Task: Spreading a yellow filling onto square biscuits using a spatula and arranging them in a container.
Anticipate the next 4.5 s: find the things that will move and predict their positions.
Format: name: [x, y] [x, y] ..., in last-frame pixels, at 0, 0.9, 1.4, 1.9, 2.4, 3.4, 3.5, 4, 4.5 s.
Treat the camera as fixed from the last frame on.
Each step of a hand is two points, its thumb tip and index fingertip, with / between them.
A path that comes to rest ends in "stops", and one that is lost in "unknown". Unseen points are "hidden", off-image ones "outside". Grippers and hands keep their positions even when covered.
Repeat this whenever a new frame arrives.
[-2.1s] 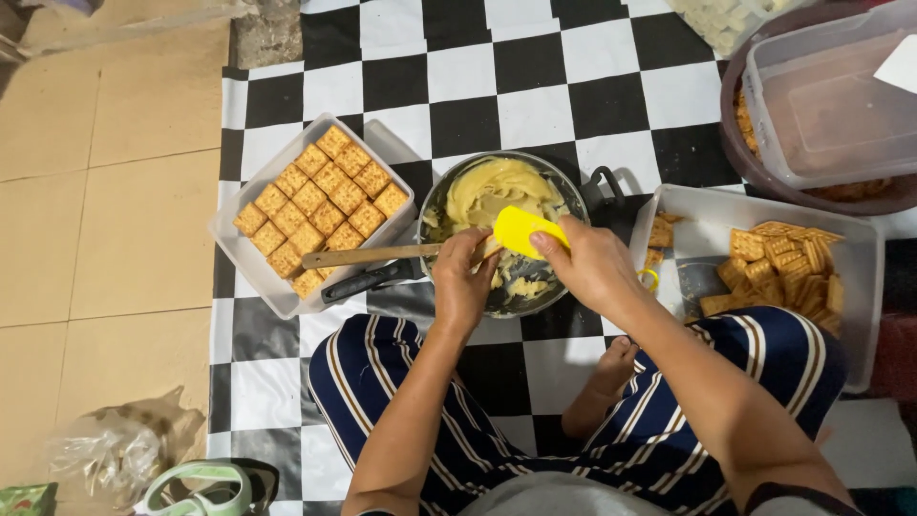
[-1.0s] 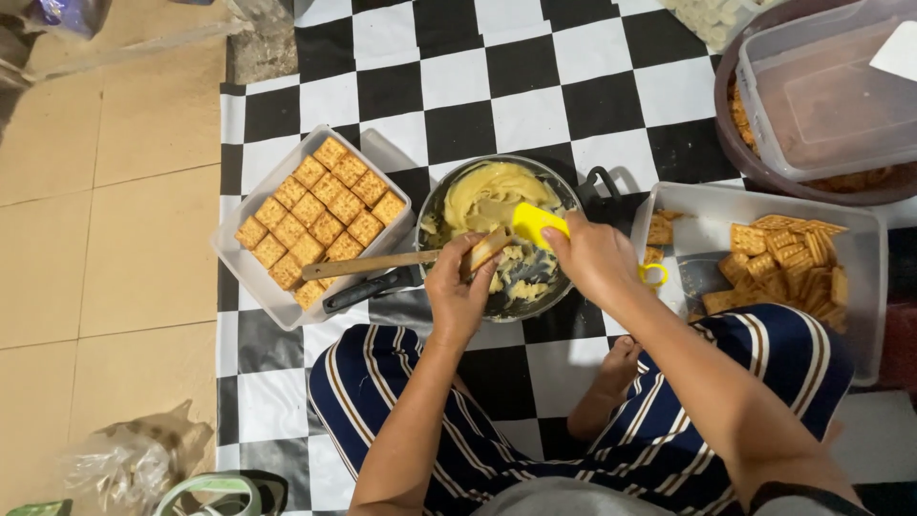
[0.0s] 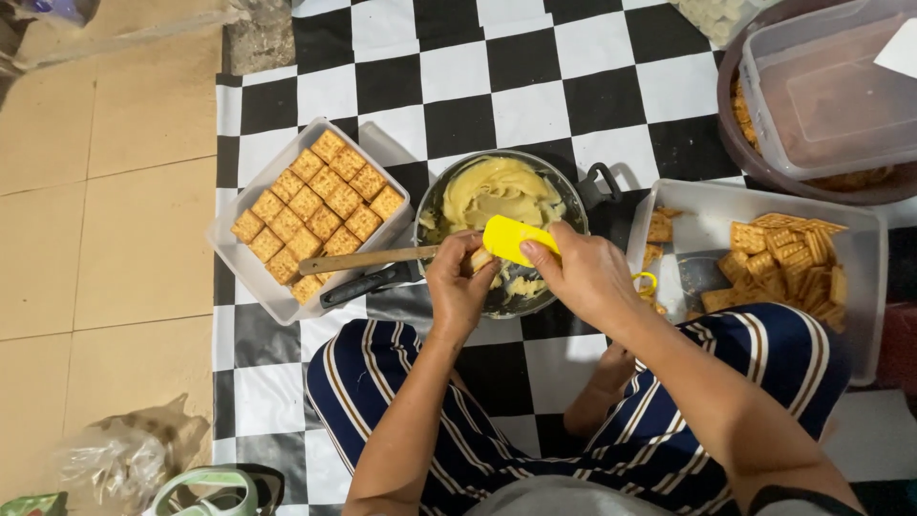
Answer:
yellow silicone spatula: [539, 247] [583, 259] [562, 219] [544, 238] [563, 227] [556, 208] [557, 207] [569, 201] [526, 274]
filled square biscuit sandwich: [481, 258] [470, 251] [483, 241] [484, 250] [494, 243] [477, 242] [478, 242] [458, 233] [439, 231]
left hand: [502, 258]/[486, 240] [488, 255]/[460, 234] [488, 251]/[476, 229] [503, 256]/[490, 234] [498, 254]/[483, 232] [476, 234]/[477, 223] [477, 239]/[476, 229] [454, 227]/[455, 221] [428, 234]/[427, 228]
right hand: [526, 246]/[551, 255] [584, 261]/[597, 267] [540, 221]/[565, 220] [529, 239]/[556, 249] [555, 229]/[577, 235] [557, 206]/[568, 234] [547, 216]/[562, 235] [560, 216]/[567, 214] [530, 272]/[537, 279]

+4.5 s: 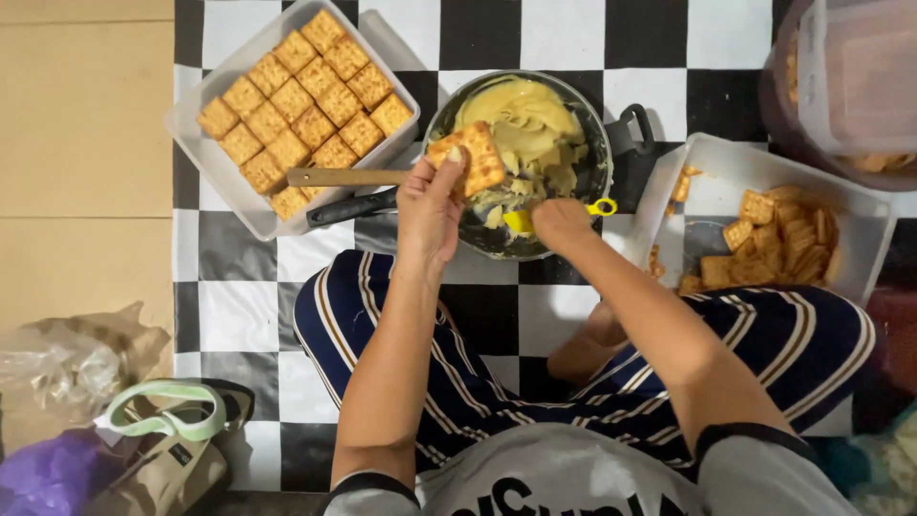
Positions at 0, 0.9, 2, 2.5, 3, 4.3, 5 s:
yellow silicone spatula: [536, 219] [508, 221] [595, 178] [583, 190] [563, 206] [609, 191] [586, 212]
filled square biscuit sandwich: [467, 159] [458, 166] [474, 165] [507, 178] [494, 185] [527, 194] [512, 200]
left hand: [455, 160]/[452, 153] [447, 164]/[445, 159] [486, 179]/[451, 147] [524, 189]/[504, 160] [511, 195]/[493, 168] [535, 202]/[528, 181] [530, 201]/[525, 176]
right hand: [540, 217]/[547, 226] [513, 226]/[512, 225] [595, 179]/[601, 195] [587, 206]/[586, 189] [581, 218]/[576, 206] [605, 190]/[615, 203] [574, 215]/[595, 223]

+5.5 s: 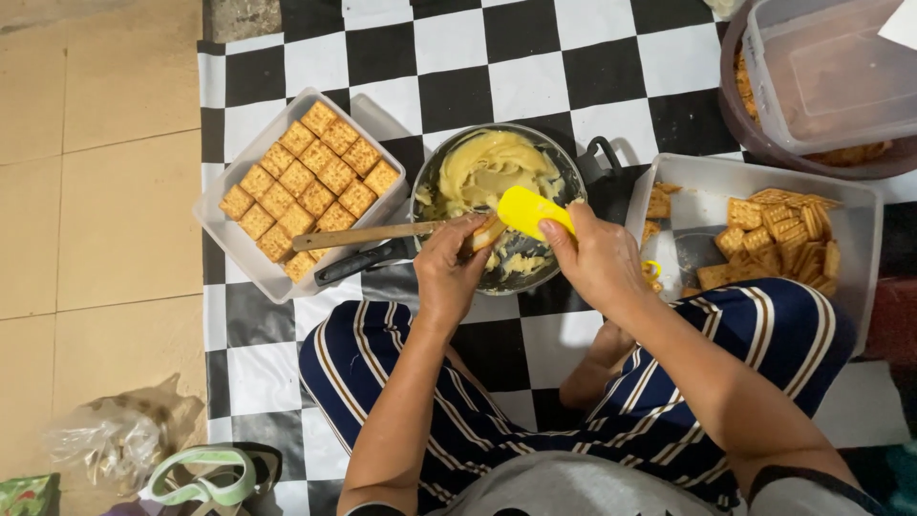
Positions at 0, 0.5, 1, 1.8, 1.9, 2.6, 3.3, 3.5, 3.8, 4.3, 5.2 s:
yellow silicone spatula: [552, 222] [564, 200] [558, 200] hidden hidden [760, 167] outside [885, 153] [866, 132] [695, 133] [530, 160]
filled square biscuit sandwich: [486, 234] [459, 225] [507, 240] [319, 248] [324, 245] [317, 243] stops
square biscuit: hidden hidden hidden hidden hidden hidden hidden hidden hidden [532, 235] [439, 251]
left hand: [494, 241]/[483, 220] [455, 225]/[456, 212] [500, 249]/[490, 218] [311, 250]/[308, 256] [322, 244]/[316, 259] [291, 217]/[269, 217] [823, 226]/[836, 209] [915, 188]/outside [892, 194]/[901, 179] [510, 251]/[518, 236] [434, 251]/[433, 251]
right hand: [546, 225]/[565, 230] [560, 199]/[574, 217] [532, 209]/[545, 209] [612, 313]/[609, 322] [618, 311]/[626, 314] [728, 199]/[731, 184] outside/[916, 139] [867, 175]/[859, 158] [849, 165]/[866, 162] [688, 140]/[686, 141] [519, 176]/[529, 185]

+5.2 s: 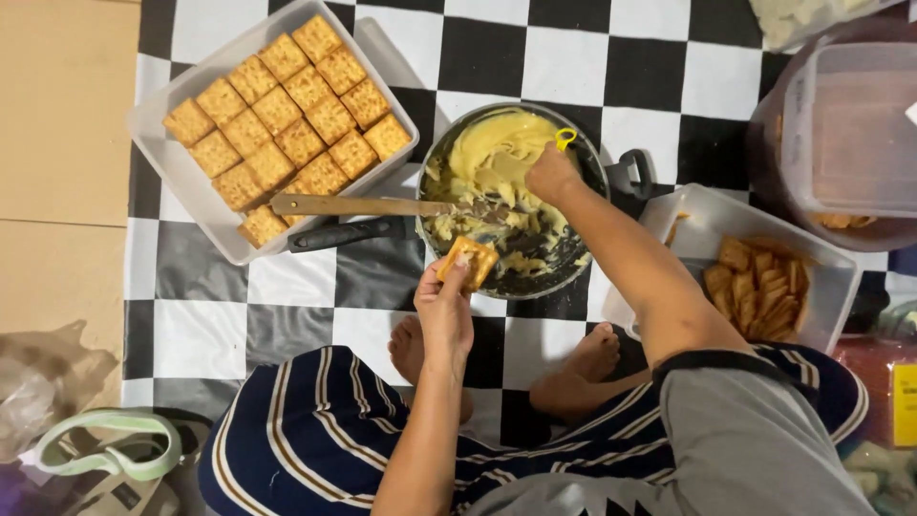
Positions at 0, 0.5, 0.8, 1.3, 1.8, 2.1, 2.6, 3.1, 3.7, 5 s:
yellow silicone spatula: [556, 161] [562, 196] [550, 192] [543, 236] [541, 244] [532, 237] [512, 256] [500, 246] [747, 387] [724, 375]
square biscuit: [467, 262] [462, 263] [472, 261] [474, 261] [468, 260] [465, 262] [453, 259] [406, 255] [560, 226] [539, 227]
left hand: [462, 262]/[458, 260] [461, 259]/[457, 252] [474, 256]/[468, 249] [476, 257]/[471, 249] [466, 254]/[460, 245] [463, 258]/[458, 249] [447, 258]/[443, 247] [399, 258]/[395, 246] [568, 250]/[570, 200] [551, 252]/[535, 190]
right hand: [540, 175]/[547, 186] [562, 197]/[566, 204] [562, 193]/[564, 200] [536, 241]/[539, 238] [549, 259]/[550, 267] [542, 252]/[551, 254] [501, 265]/[514, 267] [500, 241]/[507, 255] [639, 274]/[632, 246] [595, 293]/[599, 264]

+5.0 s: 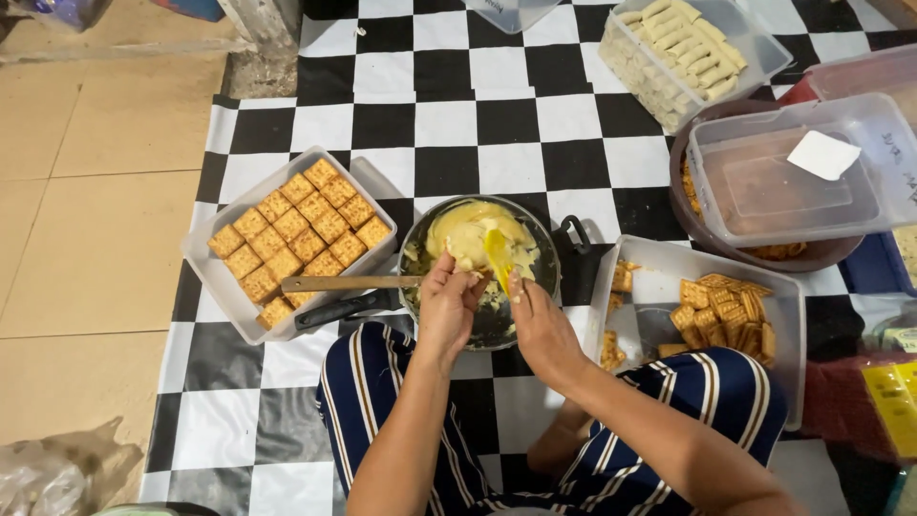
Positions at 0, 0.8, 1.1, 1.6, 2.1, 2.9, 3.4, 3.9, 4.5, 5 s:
yellow silicone spatula: [503, 269] [552, 256] [526, 281] [519, 281] [512, 283] [522, 299] [520, 313] stops
square biscuit: [468, 262] [470, 269] [452, 259] [464, 260] [469, 267] [434, 265] [435, 266] [451, 268] [486, 285] [479, 282]
square biscuit: hidden hidden hidden hidden hidden hidden hidden hidden [571, 249] [506, 276]
left hand: [478, 278]/[463, 237] [468, 291]/[467, 245] [454, 283]/[439, 235] [469, 289]/[448, 235] [481, 297]/[462, 240] [420, 282]/[418, 247] [416, 281]/[421, 254] [437, 285]/[440, 256] [468, 276]/[477, 263] [472, 281]/[479, 261]
right hand: [516, 304]/[511, 279] [550, 282]/[549, 258] [548, 290]/[531, 273] [535, 290]/[524, 278] [528, 286]/[513, 277] [531, 306]/[529, 305] [685, 277]/[684, 287] [726, 304]/[735, 307] [592, 258]/[594, 248] [530, 279]/[530, 265]

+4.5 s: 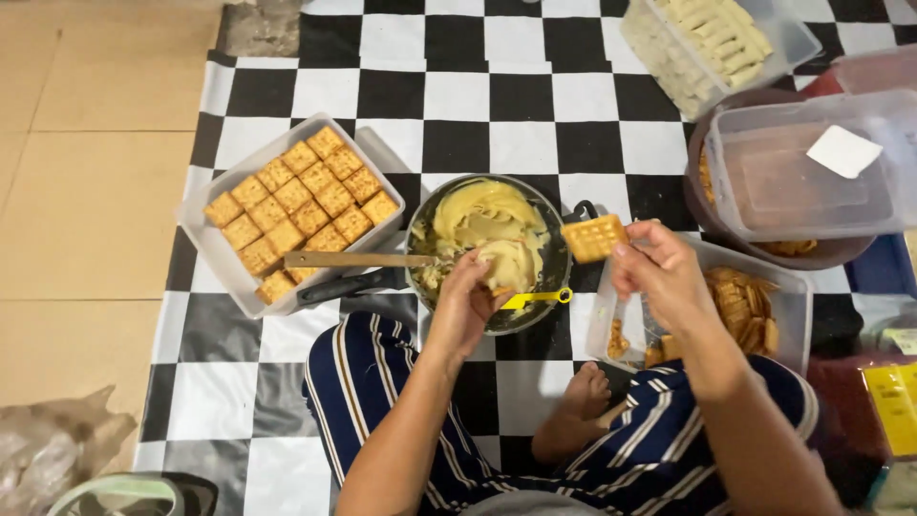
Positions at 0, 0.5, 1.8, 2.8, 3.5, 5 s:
yellow silicone spatula: [530, 298] [530, 298] [530, 298] hidden [517, 301] [545, 262]
square biscuit: [503, 271] [497, 268] [512, 283] [511, 288] [471, 280] [483, 273]
square biscuit: [595, 238] [525, 262] [515, 266] [512, 278] [474, 272] [489, 270]
left hand: [486, 261]/[494, 247] [491, 267]/[496, 246] [527, 296]/[505, 258] [520, 295]/[500, 272] [490, 277]/[467, 275] [502, 277]/[491, 256]
right hand: [617, 249]/[619, 238] [551, 267]/[551, 253] [522, 304]/[531, 269] [521, 297]/[528, 277] [522, 294]/[518, 296] [538, 267]/[555, 267]

